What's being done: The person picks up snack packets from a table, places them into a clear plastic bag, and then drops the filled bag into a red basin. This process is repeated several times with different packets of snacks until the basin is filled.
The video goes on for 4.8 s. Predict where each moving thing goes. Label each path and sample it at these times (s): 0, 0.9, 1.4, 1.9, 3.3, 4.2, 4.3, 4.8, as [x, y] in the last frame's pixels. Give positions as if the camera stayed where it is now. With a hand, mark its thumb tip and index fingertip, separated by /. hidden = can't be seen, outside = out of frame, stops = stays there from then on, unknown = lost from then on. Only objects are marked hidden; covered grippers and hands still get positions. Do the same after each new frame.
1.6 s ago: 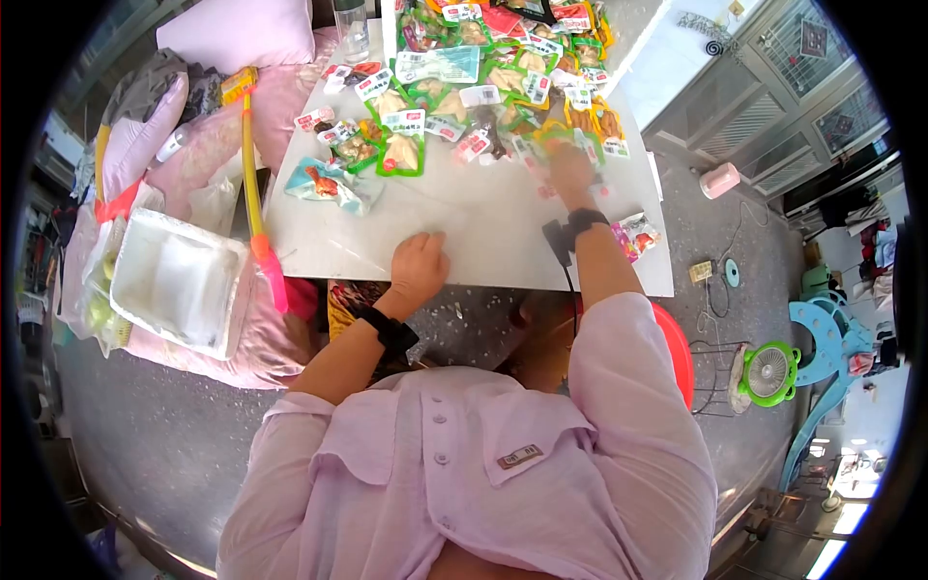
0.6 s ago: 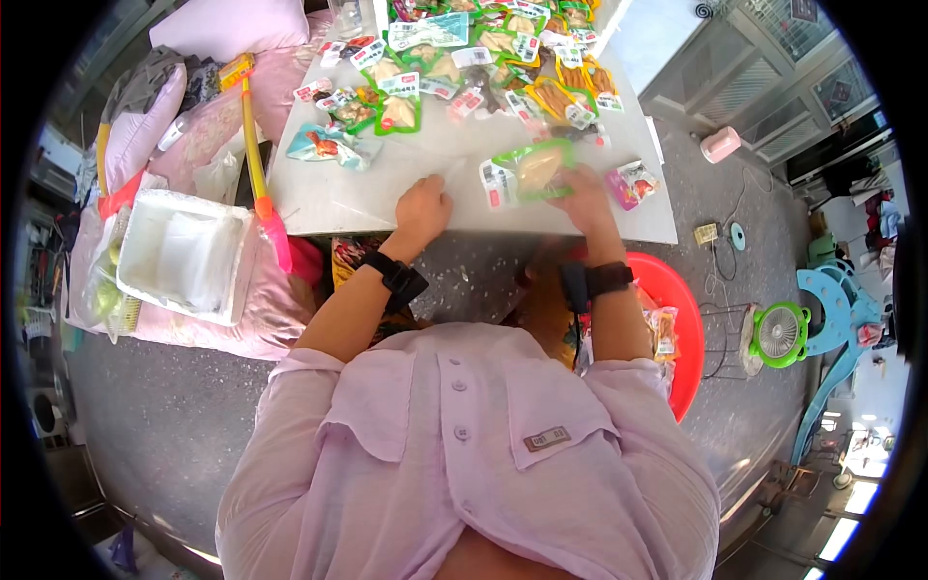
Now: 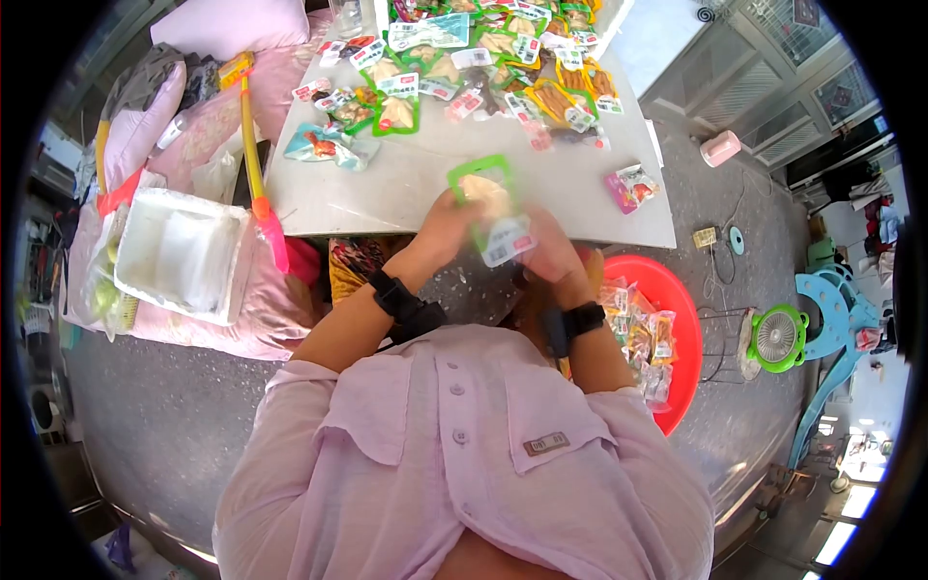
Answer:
clear plastic bag: [420, 177] [412, 176] [405, 179] [414, 180] [435, 188] [418, 177] [418, 176] [428, 182]
green snack packet: [490, 207] [517, 206] [474, 205] [448, 187] [434, 174] stops
green snack packet: [397, 107] [397, 107] [397, 107] [397, 107] [403, 92] [478, 244] [486, 246] [521, 210]
left hand: [485, 208]/[489, 194] [445, 194]/[434, 181] [430, 195]/[426, 194] [451, 208]/[453, 197] [411, 118]/[403, 112] [449, 222]/[458, 217] [448, 213]/[451, 208] [465, 210]/[457, 211]
right hand: [520, 225]/[513, 206] [545, 214]/[544, 203] [504, 203]/[501, 193] [481, 193]/[474, 185] [497, 194]/[498, 183] [510, 231]/[500, 219] [522, 236]/[513, 224] [551, 216]/[547, 207]

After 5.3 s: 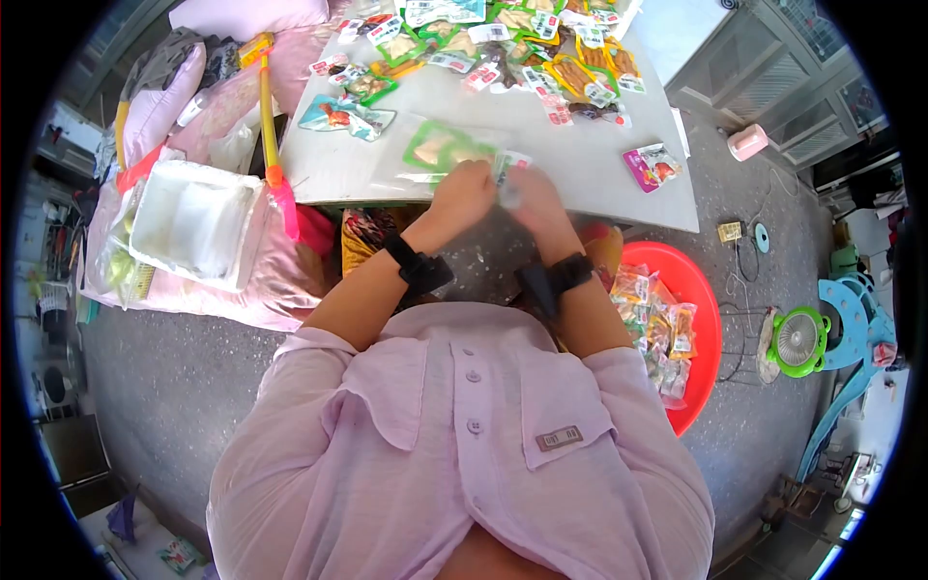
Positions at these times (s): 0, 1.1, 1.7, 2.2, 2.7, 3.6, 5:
green snack packet: [476, 162] [424, 167] [424, 167] [424, 167] [424, 167] [424, 167] hidden
green snack packet: hidden hidden [587, 76] [580, 78] [597, 71] [538, 190] [472, 161]
orange snack packet: [579, 81] [579, 81] [562, 74] [544, 97] stops
left hand: [490, 179]/[484, 180] [480, 189]/[478, 164] [482, 187]/[479, 164] [482, 186]/[480, 164] [481, 188]/[479, 166] [486, 190]/[481, 189] [469, 198]/[476, 189]
right hand: [513, 167]/[504, 163] [595, 114]/[595, 113] [567, 95]/[575, 90] [611, 83]/[622, 84] [625, 74]/[626, 75] [572, 196]/[572, 195] [525, 177]/[520, 158]

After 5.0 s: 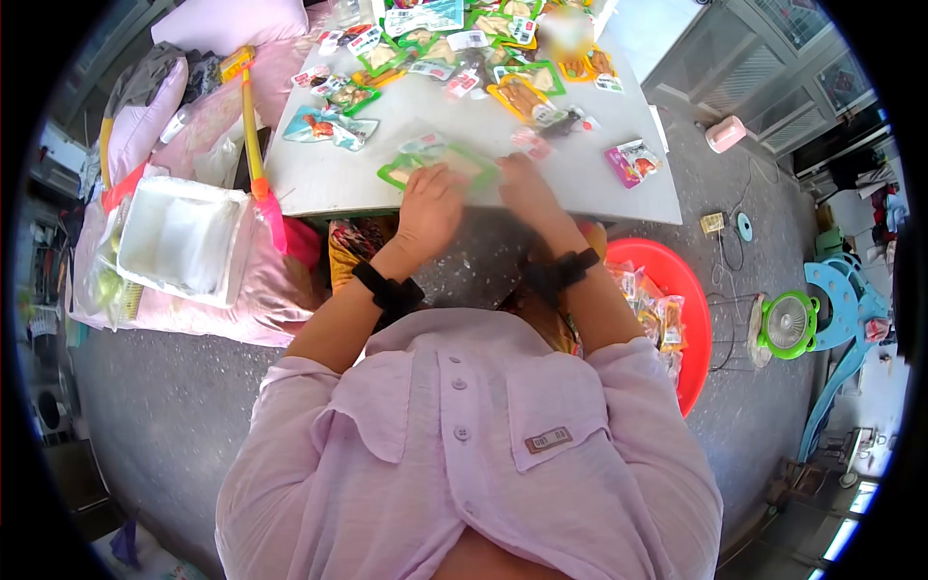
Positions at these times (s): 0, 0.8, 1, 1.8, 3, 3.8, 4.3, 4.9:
clear plastic bag: [435, 162] [497, 236] [531, 262] [630, 335] hidden hidden hidden hidden
clear plastic bag: hidden hidden hidden hidden hidden hidden [274, 164] [402, 150]
left hand: [456, 201]/[462, 192] [476, 201]/[483, 198] [474, 218]/[483, 211] [413, 254]/[411, 253] [343, 166]/[339, 161] [198, 235]/[196, 243] [306, 174]/[307, 172] [444, 179]/[443, 181]
right hand: [509, 179]/[504, 161] [519, 225]/[518, 211] [572, 248]/[572, 240] [664, 331]/[662, 334] [572, 246]/[576, 238] [574, 246]/[578, 238] [573, 227]/[575, 218] [449, 166]/[445, 170]

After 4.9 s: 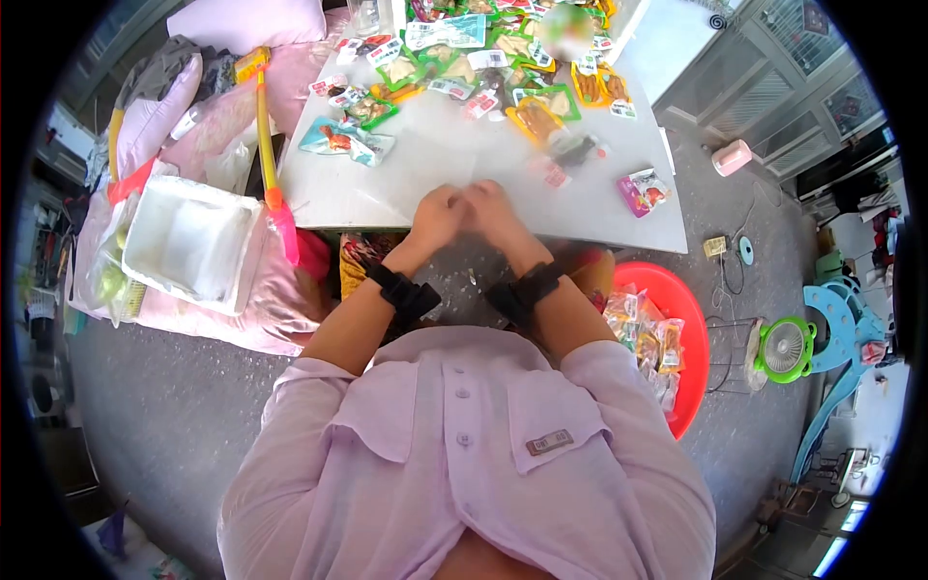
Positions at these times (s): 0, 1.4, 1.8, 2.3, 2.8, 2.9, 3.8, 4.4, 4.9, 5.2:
clear plastic bag: [420, 171] [457, 160] [443, 163] [430, 172] [435, 176] [436, 176] [445, 172] [461, 169] [466, 171] [458, 170]
dark snack packet with pink label: [571, 158] [559, 161] [559, 159] [549, 174] [547, 209] [547, 211] [492, 191] [482, 176] [473, 161] [473, 161]
left hand: [461, 202]/[460, 204] [471, 207]/[466, 204] [470, 210]/[461, 211] [468, 201]/[463, 199] [476, 201]/[477, 196] [476, 201]/[478, 194] [494, 215]/[503, 201] [485, 212]/[491, 195] [495, 230]/[510, 212] [491, 225]/[504, 206]
right hand: [467, 190]/[462, 193] [565, 150]/[570, 145] [595, 159]/[605, 154] [585, 201]/[588, 191] [588, 221]/[589, 213] [588, 222]/[588, 214] [529, 223]/[529, 217] [517, 218]/[514, 216] [508, 216]/[509, 218] [508, 212]/[509, 211]

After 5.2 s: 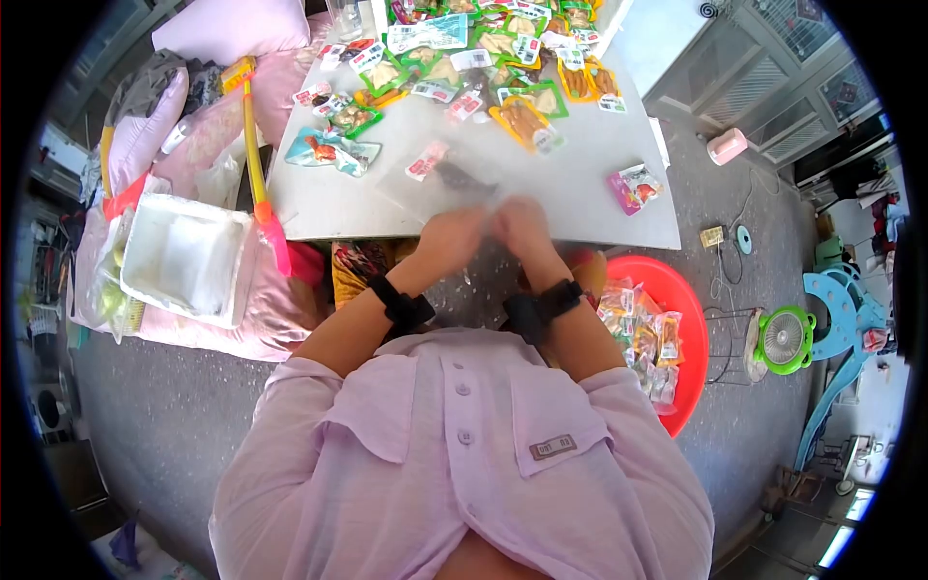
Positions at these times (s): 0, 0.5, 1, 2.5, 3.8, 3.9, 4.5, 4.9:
clear plastic bag: [441, 177] [461, 192] [464, 196] [441, 188] [428, 189] [428, 189] [421, 184] [414, 179]
dark snack packet with pink label: [470, 97] [470, 97] [475, 96] [542, 244] [460, 197] [460, 197] hidden hidden
left hand: [475, 232]/[488, 212] [455, 140]/[454, 131] [455, 111]/[455, 110] [481, 217]/[478, 216] [479, 231]/[481, 218] [479, 231]/[483, 216] [467, 227]/[462, 197] [457, 210]/[451, 185]
right hand: [493, 217]/[495, 216] [524, 194]/[524, 185] [520, 196]/[521, 188] [565, 255]/[562, 238] [485, 212]/[483, 221] [482, 214]/[479, 219] [468, 222]/[463, 227] [518, 160]/[517, 159]

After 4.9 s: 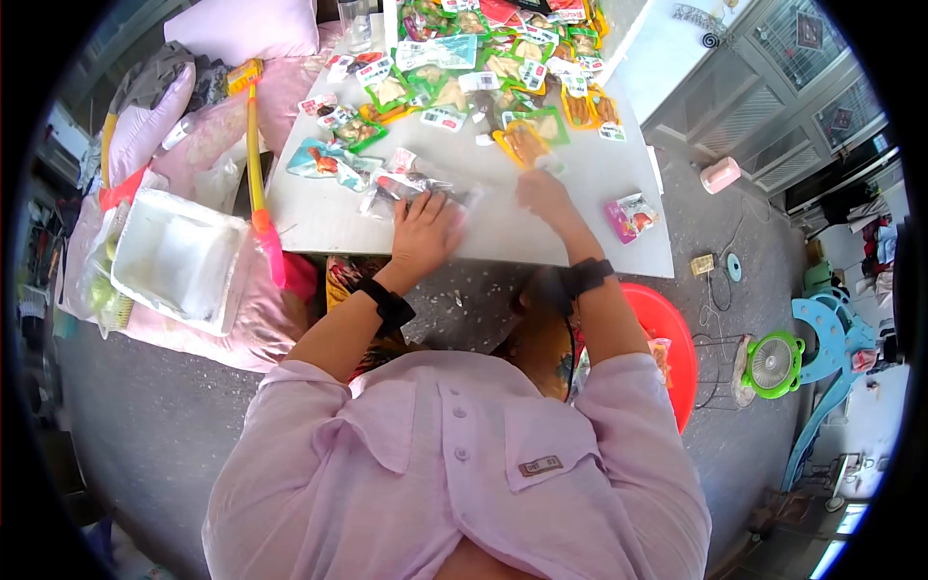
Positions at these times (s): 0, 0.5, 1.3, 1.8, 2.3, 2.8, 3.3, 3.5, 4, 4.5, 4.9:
clear plastic bag: [416, 199] [409, 189] [412, 192] [413, 197] [418, 200] [420, 204] [426, 209] [429, 210] [435, 210] [490, 250] [546, 284]
dark snack packet with pink label: [484, 109] [478, 102] [482, 136] [518, 176] [522, 244] [495, 246] [442, 207] [439, 205] hidden hidden hidden
left hand: [458, 232]/[453, 207] [455, 233]/[450, 212] [452, 234]/[453, 215] [460, 248]/[456, 221] [453, 239]/[449, 233] [458, 246]/[456, 238] [470, 260]/[472, 248] [473, 259]/[473, 249] [473, 253]/[476, 244] [501, 290]/[506, 281] [526, 323]/[533, 306]
right hand: [521, 185]/[520, 184] [479, 128]/[490, 114] [487, 156]/[495, 145] [547, 200]/[548, 188] [561, 259]/[561, 253] [527, 253]/[524, 246] [482, 244]/[480, 238] [496, 253]/[493, 251] [501, 236]/[503, 232] [505, 259]/[488, 255] [577, 289]/[569, 287]

